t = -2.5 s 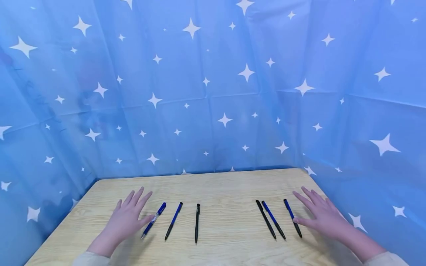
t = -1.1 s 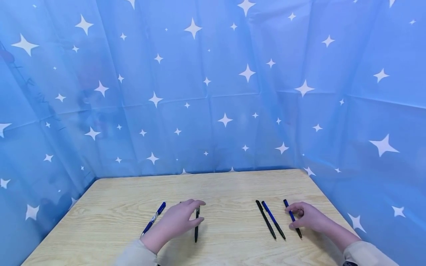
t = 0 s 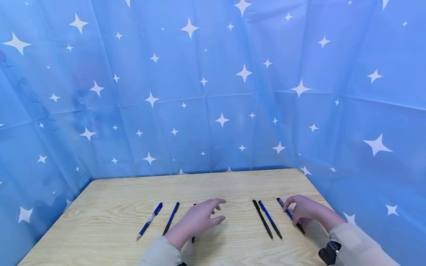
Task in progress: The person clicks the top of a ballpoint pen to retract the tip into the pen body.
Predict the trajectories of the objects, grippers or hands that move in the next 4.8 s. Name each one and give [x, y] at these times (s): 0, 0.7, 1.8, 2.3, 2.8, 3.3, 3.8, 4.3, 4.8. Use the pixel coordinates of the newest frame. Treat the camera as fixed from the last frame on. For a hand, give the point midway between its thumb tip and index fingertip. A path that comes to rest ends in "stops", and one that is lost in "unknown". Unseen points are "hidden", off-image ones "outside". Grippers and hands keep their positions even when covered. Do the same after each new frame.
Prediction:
blue and black ballpoint pen: [291, 216] [271, 206] [236, 195] [229, 191] [226, 187] [227, 189] stops
left hand: [231, 210] [238, 202] [232, 176] [232, 170] [231, 169] [231, 171] stops
right hand: [295, 219] [278, 211] [241, 200] [234, 198] [232, 198] [233, 200] [232, 202] [233, 203] [237, 203]

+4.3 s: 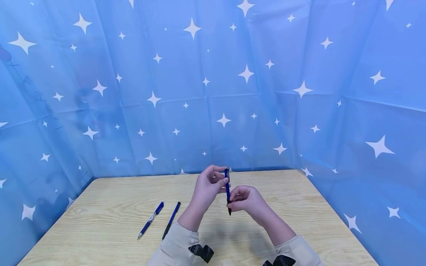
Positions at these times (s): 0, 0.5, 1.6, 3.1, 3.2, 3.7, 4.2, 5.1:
blue and black ballpoint pen: [228, 192] [231, 191] [268, 202] [303, 214] stops
left hand: [232, 174] [232, 173] [208, 196] [180, 212] [180, 212] [187, 212] [201, 211] [216, 209]
right hand: [234, 203] [238, 203] [272, 206] [307, 219] [306, 220] [306, 218] [291, 216] [275, 225]

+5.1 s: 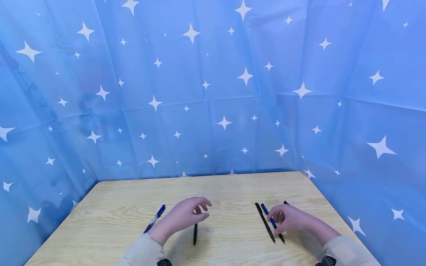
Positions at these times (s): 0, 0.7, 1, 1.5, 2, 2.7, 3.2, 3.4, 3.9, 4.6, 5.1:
blue and black ballpoint pen: [273, 222] [277, 223] [277, 219] [261, 211] [246, 209] [234, 197] [228, 192] [227, 191] [226, 191] [225, 192] [225, 195]
left hand: [216, 211] [221, 212] [223, 211] [225, 204] [230, 190] [228, 177] stops
right hand: [276, 227] [285, 229] [286, 225] [270, 218] [255, 217] [242, 207] [236, 204] [234, 203] [232, 203] [232, 205] [232, 207]

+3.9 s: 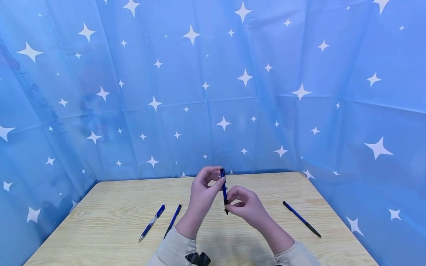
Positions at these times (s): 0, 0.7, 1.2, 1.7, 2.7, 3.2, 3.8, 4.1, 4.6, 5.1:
blue and black ballpoint pen: [225, 191] [225, 192] [224, 195] [225, 193] [243, 201] [259, 207] [275, 217] [281, 218] stops
left hand: [229, 174] [229, 175] [229, 176] [227, 174] [218, 189] [203, 204] [194, 217] stops
right hand: [231, 203] [232, 205] [231, 206] [231, 206] [251, 209] [267, 213] [283, 221] [289, 223] [295, 222] [295, 221]

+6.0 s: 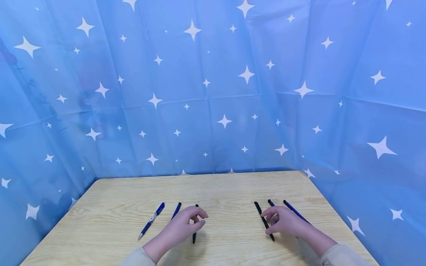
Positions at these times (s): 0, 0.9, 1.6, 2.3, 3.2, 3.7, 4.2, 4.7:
black ballpoint pen: [264, 221] [264, 221] [254, 215] [234, 202] [224, 192] stops
left hand: [212, 221] [224, 217] [226, 202] [227, 185] [229, 173] [230, 175] stops
right hand: [269, 225] [270, 232] [263, 225] [243, 214] [229, 206] stops

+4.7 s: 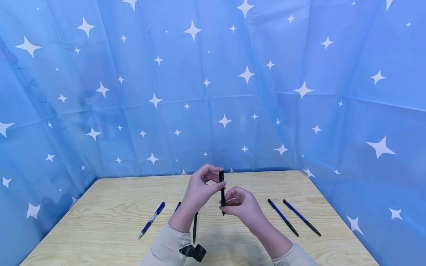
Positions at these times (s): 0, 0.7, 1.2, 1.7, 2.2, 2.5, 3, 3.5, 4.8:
black ballpoint pen: [222, 194] [222, 194] [222, 193] [227, 199] [240, 204] [249, 211] [262, 221] stops
left hand: [229, 177] [229, 177] [228, 175] [222, 179] [219, 197] [216, 207] [204, 213] [200, 216] [203, 213]
right hand: [228, 204] [228, 205] [228, 206] [233, 210] [246, 211] [255, 216] [269, 227] [273, 227] [259, 217]

